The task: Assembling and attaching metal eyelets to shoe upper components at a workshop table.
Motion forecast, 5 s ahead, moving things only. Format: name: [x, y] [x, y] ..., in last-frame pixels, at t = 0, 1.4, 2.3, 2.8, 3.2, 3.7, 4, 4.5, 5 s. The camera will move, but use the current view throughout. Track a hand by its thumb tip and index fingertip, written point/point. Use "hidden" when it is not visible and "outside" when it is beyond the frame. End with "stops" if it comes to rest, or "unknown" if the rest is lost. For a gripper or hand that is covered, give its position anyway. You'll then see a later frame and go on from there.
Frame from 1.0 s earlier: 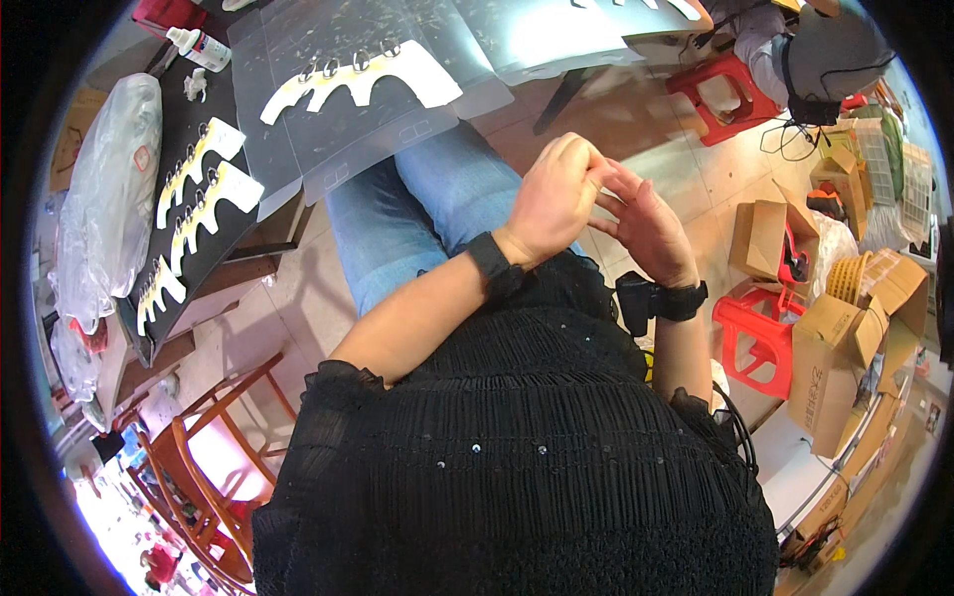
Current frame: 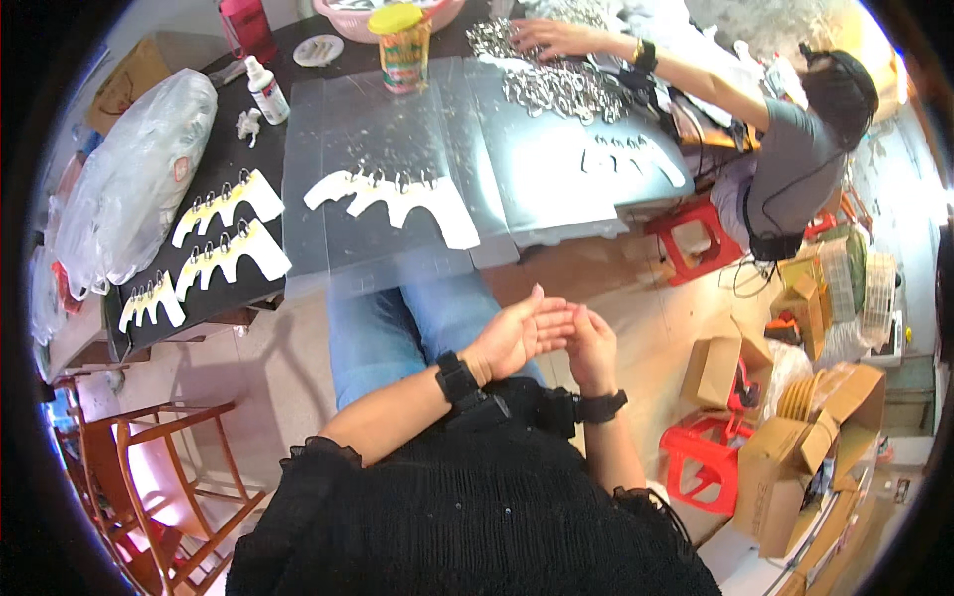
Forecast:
left hand: [534, 285]/[569, 304] [551, 295]/[562, 302] [555, 308]/[556, 305] [556, 305]/[557, 302] [551, 297]/[554, 296] [551, 303]/[565, 298] [518, 268]/[555, 286] [584, 328]/[599, 311] [577, 290]/[599, 313]
right hand: [581, 308]/[564, 305] [581, 300]/[569, 315] [570, 313]/[568, 328] [565, 312]/[558, 329] [577, 308]/[570, 316] [579, 294]/[568, 312] [601, 289]/[585, 309] [603, 297]/[581, 304] [582, 310]/[579, 299]

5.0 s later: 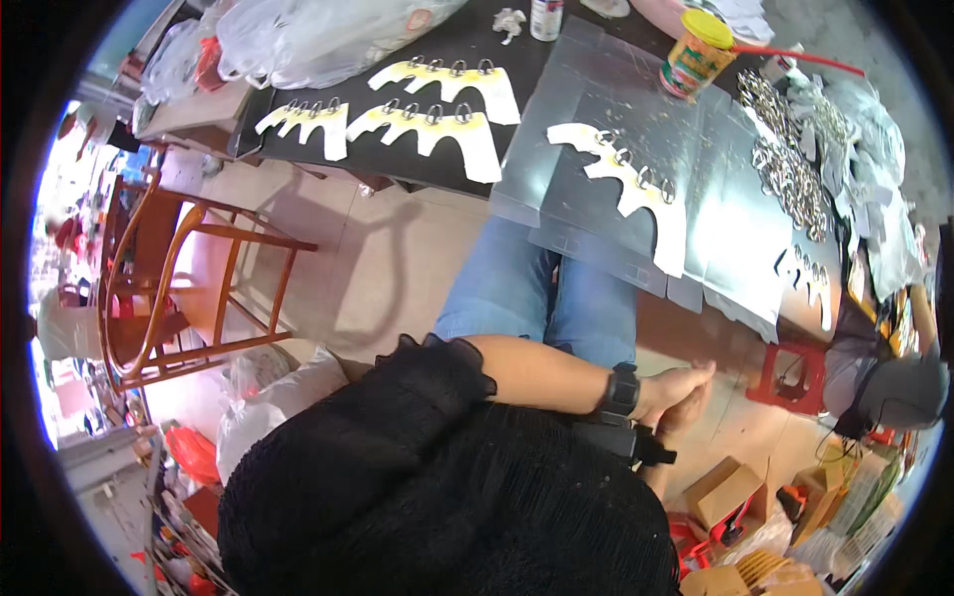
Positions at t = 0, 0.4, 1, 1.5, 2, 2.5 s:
left hand: [708, 362]/[710, 393] [677, 379]/[669, 370] [710, 373]/[725, 370] [653, 357]/[656, 352] [622, 347]/[609, 335] [671, 299]/[656, 312]
right hand: [695, 378]/[696, 367] [715, 394]/[696, 372] [743, 391]/[734, 369] [678, 378]/[662, 357] [672, 354]/[639, 334] [746, 359]/[711, 321]

